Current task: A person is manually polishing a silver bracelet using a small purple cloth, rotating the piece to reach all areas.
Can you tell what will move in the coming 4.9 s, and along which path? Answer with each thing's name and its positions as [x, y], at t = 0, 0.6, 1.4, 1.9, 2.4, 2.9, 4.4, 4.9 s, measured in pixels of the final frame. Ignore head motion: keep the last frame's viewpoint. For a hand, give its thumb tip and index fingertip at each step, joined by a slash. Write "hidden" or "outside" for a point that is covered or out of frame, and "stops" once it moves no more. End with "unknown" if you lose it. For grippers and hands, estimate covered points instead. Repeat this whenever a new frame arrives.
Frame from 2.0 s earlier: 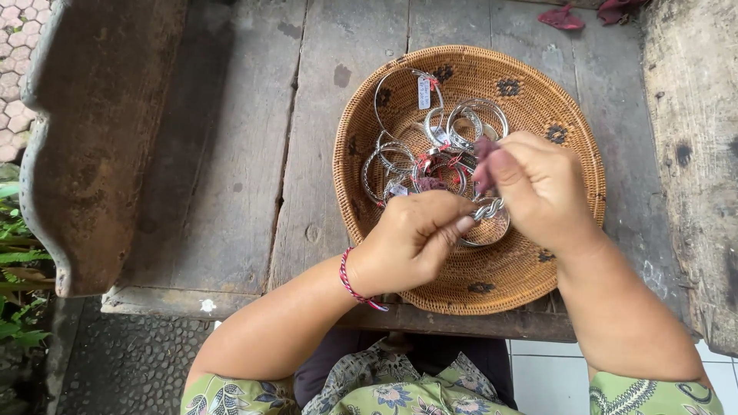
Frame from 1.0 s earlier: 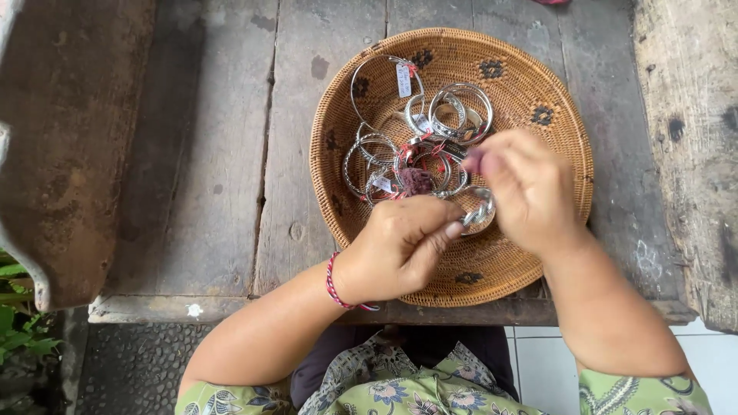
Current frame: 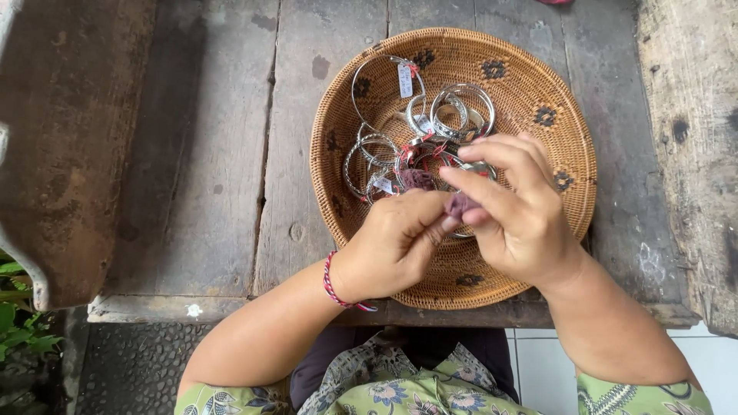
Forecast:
twisted silver cuff bracelet: [467, 196] [463, 201] [499, 199] [465, 198] [463, 197] [469, 204] [476, 206] [466, 192]
small purple polishing cloth: [460, 205] [459, 205] [535, 153] [463, 208] [460, 209] [489, 181] [499, 193] [459, 218]
left hand: [456, 220]/[441, 234] [454, 223]/[438, 235] [457, 227]/[473, 230] [455, 224]/[441, 238] [457, 223]/[441, 235] [456, 228]/[454, 234] [459, 231]/[432, 244] [452, 220]/[437, 238]
right hand: [469, 212]/[448, 173] [468, 212]/[447, 188] [560, 134]/[532, 189] [476, 207]/[458, 194] [473, 220]/[448, 182] [507, 183]/[478, 149] [516, 189]/[491, 158] [474, 236]/[455, 193]

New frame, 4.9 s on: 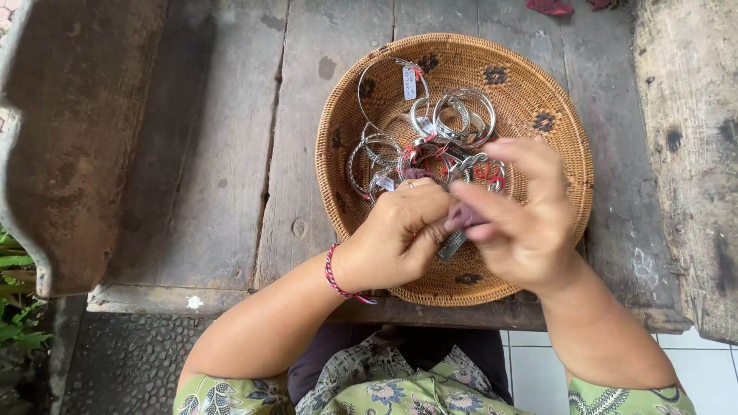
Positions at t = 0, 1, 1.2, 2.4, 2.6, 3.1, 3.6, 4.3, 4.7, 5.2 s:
twisted silver cuff bracelet: [470, 190] [470, 194] [484, 209] [466, 203] [475, 199] [469, 202] [458, 203] [472, 197] [471, 200] [462, 211]
small purple polishing cloth: [464, 216] [467, 212] [503, 178] [500, 197] [509, 187] [501, 196] [477, 198] [461, 215] [519, 216] [479, 213]
left hand: [456, 216]/[441, 235] [462, 224]/[438, 239] [463, 229]/[451, 240] [455, 217]/[467, 220] [452, 211]/[452, 232] [448, 207]/[429, 232] [443, 206]/[424, 230] [439, 200]/[426, 221] [436, 193]/[434, 222] [447, 213]/[419, 238]
right hand: [477, 233]/[459, 191] [476, 216]/[454, 187] [518, 167]/[488, 172] [513, 192]/[492, 200] [522, 190]/[488, 173] [522, 191]/[498, 185] [488, 207]/[477, 191] [475, 197]/[459, 200] [523, 253]/[542, 195] [469, 213]/[467, 193]

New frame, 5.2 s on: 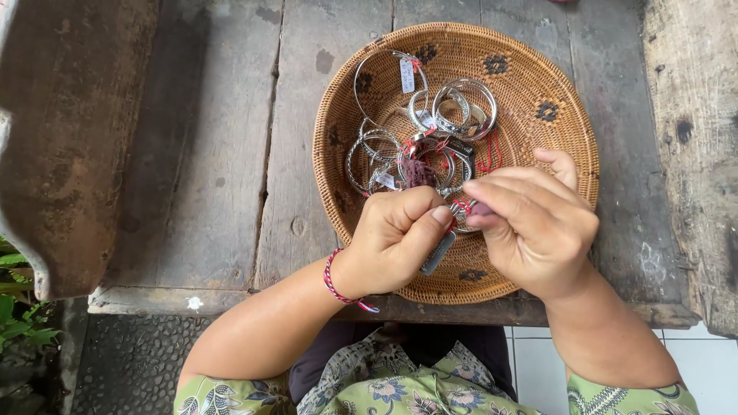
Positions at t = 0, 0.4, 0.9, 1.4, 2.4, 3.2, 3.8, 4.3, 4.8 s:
twisted silver cuff bracelet: [461, 209] [465, 199] [447, 189] [470, 202] [457, 216] [462, 237] [459, 205] [460, 216] [462, 227]
small purple polishing cloth: [480, 211] [521, 191] [481, 204] [504, 206] [471, 218] [491, 242] [486, 215] [477, 221] [476, 242]
left hand: [447, 211]/[418, 237] [435, 207]/[423, 233] [415, 186]/[416, 217] [451, 212]/[470, 208] [452, 223]/[441, 236] [451, 238]/[445, 244] [436, 212]/[441, 218] [454, 218]/[465, 236] [445, 218]/[435, 240]
right hand: [469, 211]/[467, 191] [534, 185]/[507, 166] [481, 199]/[461, 199] [513, 196]/[492, 216] [463, 218]/[457, 202] [496, 250]/[472, 249] [493, 218]/[478, 230] [478, 216]/[473, 236] [482, 237]/[448, 212]

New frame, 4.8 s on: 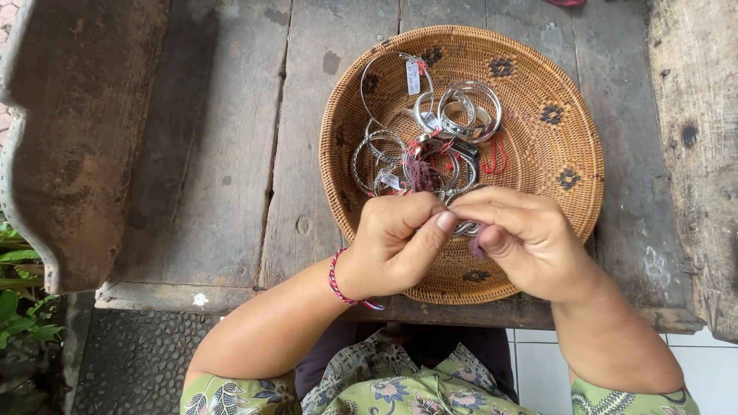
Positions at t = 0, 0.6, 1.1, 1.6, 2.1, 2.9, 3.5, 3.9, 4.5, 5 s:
twisted silver cuff bracelet: [465, 227] [464, 226] [451, 212] [457, 226] [437, 205] [474, 187] [482, 199] [488, 192] [463, 184] [477, 196]
small purple polishing cloth: [479, 242] [474, 225] [514, 184] [473, 244] [476, 223] [501, 205] [495, 212] [565, 174] [467, 195] [515, 191]
left hand: [448, 218]/[438, 240] [449, 226]/[438, 245] [423, 194]/[425, 234] [435, 202]/[429, 240] [400, 172]/[392, 209] [460, 214]/[476, 217] [458, 216]/[469, 223] [461, 218]/[474, 223] [454, 205]/[455, 210] [464, 216]/[468, 220]
right hand: [485, 237]/[451, 213] [477, 242]/[454, 202] [552, 172]/[489, 173] [468, 247]/[470, 250] [489, 230]/[464, 202] [515, 199]/[492, 199] [508, 209]/[497, 203] [593, 160]/[595, 125] [476, 223]/[468, 186] [531, 172]/[518, 175]

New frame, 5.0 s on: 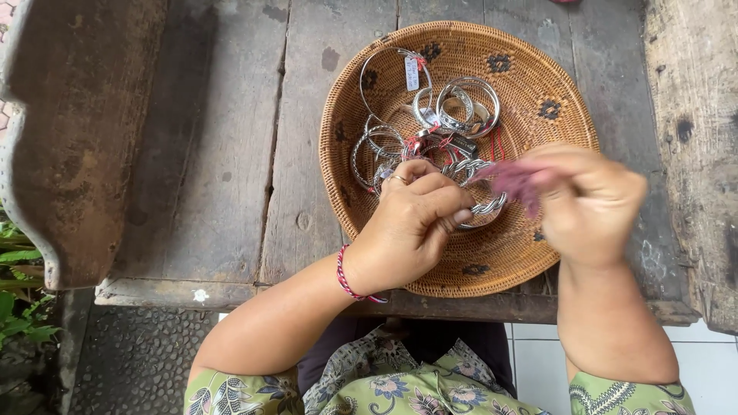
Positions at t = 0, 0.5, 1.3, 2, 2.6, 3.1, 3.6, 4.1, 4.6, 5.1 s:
twisted silver cuff bracelet: [477, 189] [461, 189] [470, 205] [479, 214] [469, 203] [479, 205] [483, 205] [481, 203] [476, 209] [451, 188]
small purple polishing cloth: [515, 183] [482, 212] [484, 218] [496, 212] [491, 202] [538, 181] [516, 175] [513, 170] [503, 197] [493, 194]
left hand: [465, 209]/[468, 213] [448, 214]/[463, 217] [467, 214]/[470, 228] [466, 209]/[475, 224] [449, 205]/[453, 223] [456, 210]/[454, 225] [468, 219]/[472, 233] [462, 220]/[466, 225] [455, 211]/[460, 229] [423, 189]/[438, 200]
right hand: [531, 165]/[518, 168] [477, 197]/[476, 197] [488, 212]/[476, 199] [499, 204]/[483, 218] [479, 208]/[479, 180] [576, 178]/[532, 168] [534, 165]/[514, 176] [530, 158]/[512, 158] [520, 168]/[510, 202] [504, 197]/[478, 194]

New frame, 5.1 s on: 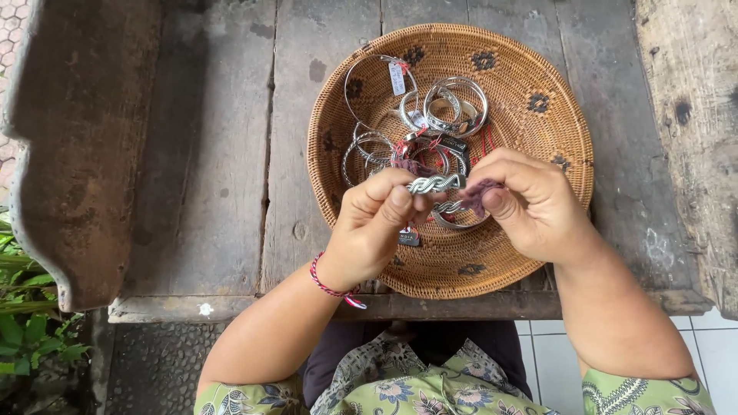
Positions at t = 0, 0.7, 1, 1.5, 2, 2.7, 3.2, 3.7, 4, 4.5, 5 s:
twisted silver cuff bracelet: [436, 191] [451, 202] [460, 203] [446, 197] [466, 193] [459, 179] [470, 179] [464, 185] [476, 199] [464, 201] [472, 215]
small purple polishing cloth: [480, 195] [466, 180] [505, 161] [509, 144] [522, 166] [503, 170] [499, 178] [474, 202] [538, 169] [468, 222] [502, 194]
left hand: [407, 194]/[426, 204] [426, 208]/[443, 217] [431, 227]/[446, 231] [415, 209]/[438, 221] [427, 201]/[443, 163] [422, 191]/[433, 178] [454, 221]/[463, 213] [432, 221]/[448, 224] [447, 221]/[454, 229] [445, 219]/[450, 229] [438, 218]/[446, 233]
right hand: [488, 198]/[466, 195] [475, 167]/[468, 184] [522, 149]/[492, 168] [524, 140]/[502, 163] [530, 176]/[507, 181] [504, 177]/[483, 170] [508, 175]/[482, 188] [465, 199]/[455, 182] [553, 174]/[532, 144] [491, 231]/[459, 198] [523, 195]/[490, 193]

